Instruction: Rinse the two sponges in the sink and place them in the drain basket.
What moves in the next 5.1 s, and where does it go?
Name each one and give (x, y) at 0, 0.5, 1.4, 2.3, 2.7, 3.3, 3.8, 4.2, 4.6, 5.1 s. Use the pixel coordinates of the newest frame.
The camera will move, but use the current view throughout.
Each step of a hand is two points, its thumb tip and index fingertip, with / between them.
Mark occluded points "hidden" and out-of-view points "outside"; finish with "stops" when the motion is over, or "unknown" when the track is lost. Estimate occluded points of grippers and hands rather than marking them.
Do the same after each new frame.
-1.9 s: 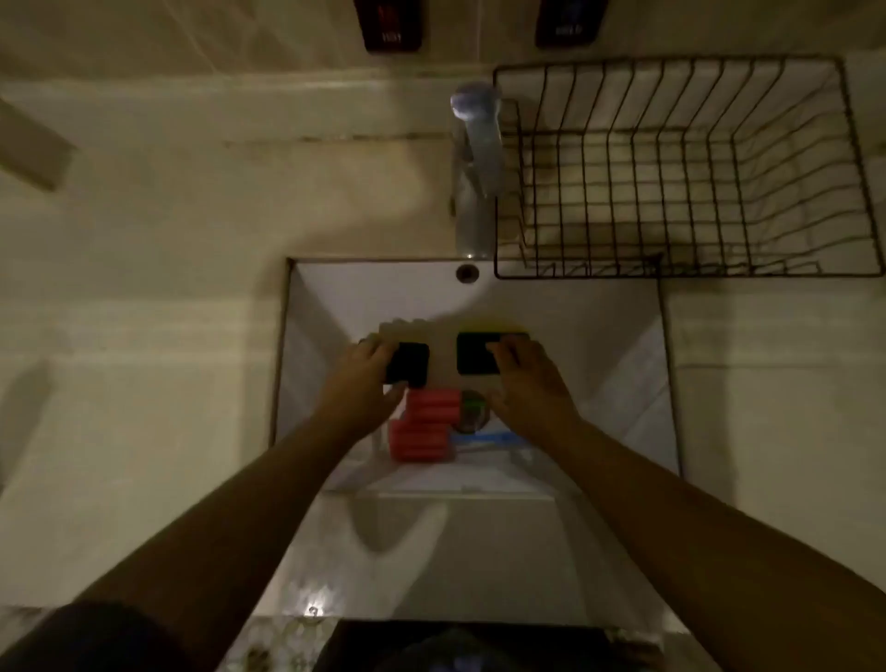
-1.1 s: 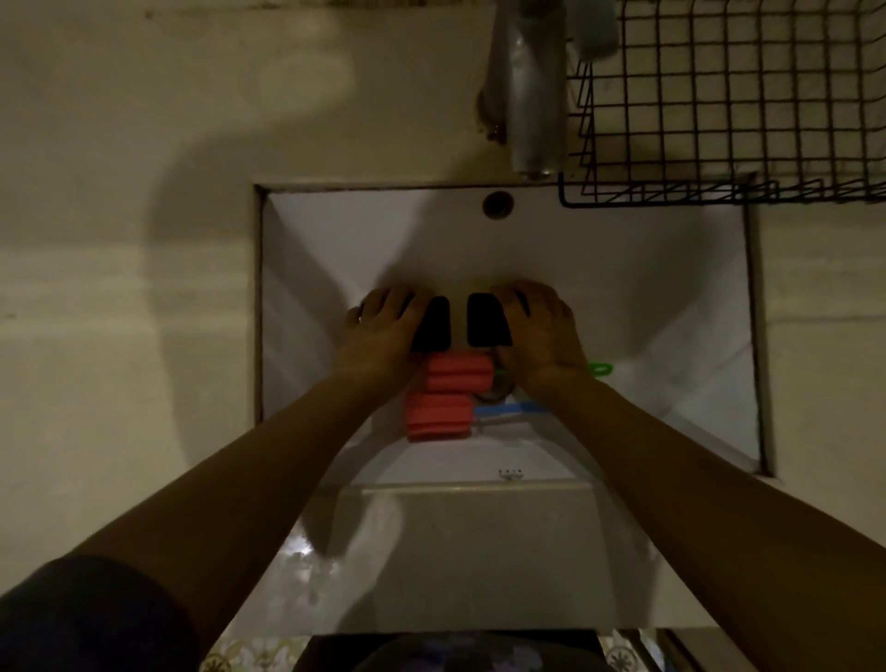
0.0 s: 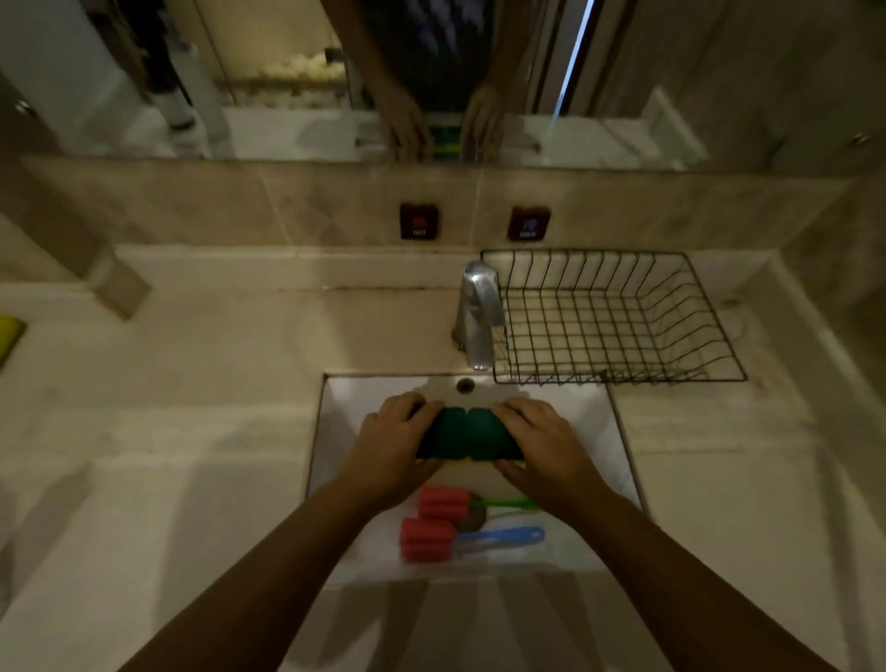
green and yellow sponge: (436, 432) (442, 380) (523, 376) (569, 329) (556, 306) (538, 301) (534, 304) stops
green and yellow sponge: (500, 434) (516, 379) (597, 380) (622, 329) (605, 307) (584, 300) stops
left hand: (446, 457)/(442, 399) (454, 407)/(446, 343) (534, 403)/(528, 337) (576, 344)/(568, 300) (561, 319)/(560, 283) (545, 310)/(547, 278) (537, 313)/(543, 284) (536, 310)/(540, 280) (536, 320)/(544, 290) (565, 322)/(569, 297)
right hand: (493, 460)/(493, 404) (506, 403)/(501, 338) (586, 407)/(582, 341) (619, 346)/(613, 300) (610, 328)/(615, 306) (583, 319)/(585, 293) (581, 318)/(581, 295) (584, 321)/(582, 298) (594, 331)/(585, 305) (599, 336)/(595, 330)

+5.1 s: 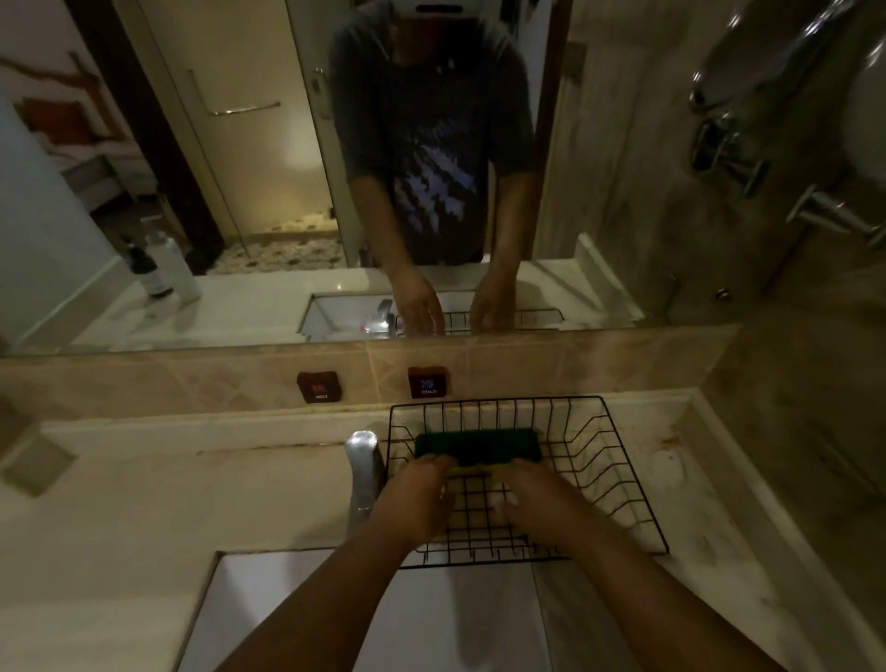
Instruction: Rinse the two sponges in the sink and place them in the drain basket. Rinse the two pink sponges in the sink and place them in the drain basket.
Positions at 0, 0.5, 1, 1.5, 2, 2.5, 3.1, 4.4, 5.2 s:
left hand: (453, 488)/(461, 457) (393, 548)/(407, 523) (365, 635)/(371, 574) (343, 656)/(352, 600) outside outside outside outside outside
right hand: (495, 500)/(496, 491) (463, 546)/(466, 508) (428, 628)/(441, 577) (390, 663)/(406, 607) outside outside outside outside outside

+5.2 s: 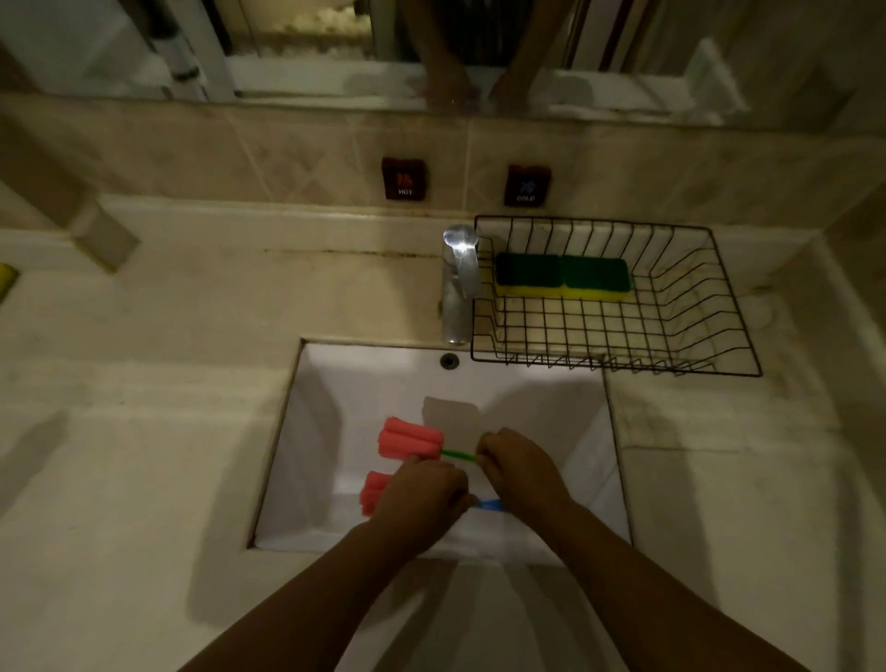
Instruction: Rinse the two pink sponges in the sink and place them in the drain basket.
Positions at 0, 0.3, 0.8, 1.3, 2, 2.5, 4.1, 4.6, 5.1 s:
pink sponge brush with green handle: (448, 452) (442, 431) (433, 370) (425, 364) (491, 358) (583, 328) (564, 311) (563, 315) (559, 317)
pink sponge brush with blue handle: (432, 499) (421, 485) (405, 433) (393, 427) (458, 415) (558, 374) (553, 351) stops
left hand: (480, 493)/(472, 498) (476, 477)/(462, 479) (486, 431)/(460, 430) (478, 421)/(456, 413) (543, 409)/(519, 412) (637, 367)/(622, 366) (583, 333)/(581, 336) (579, 338)/(574, 346) (574, 343)/(576, 340)
right hand: (478, 452)/(480, 460) (475, 428)/(478, 434) (473, 366)/(480, 384) (464, 360)/(480, 376) (526, 354)/(539, 371) (613, 328)/(625, 339) (587, 299)/(585, 313) (581, 307)/(579, 313) (585, 314)/(577, 317)

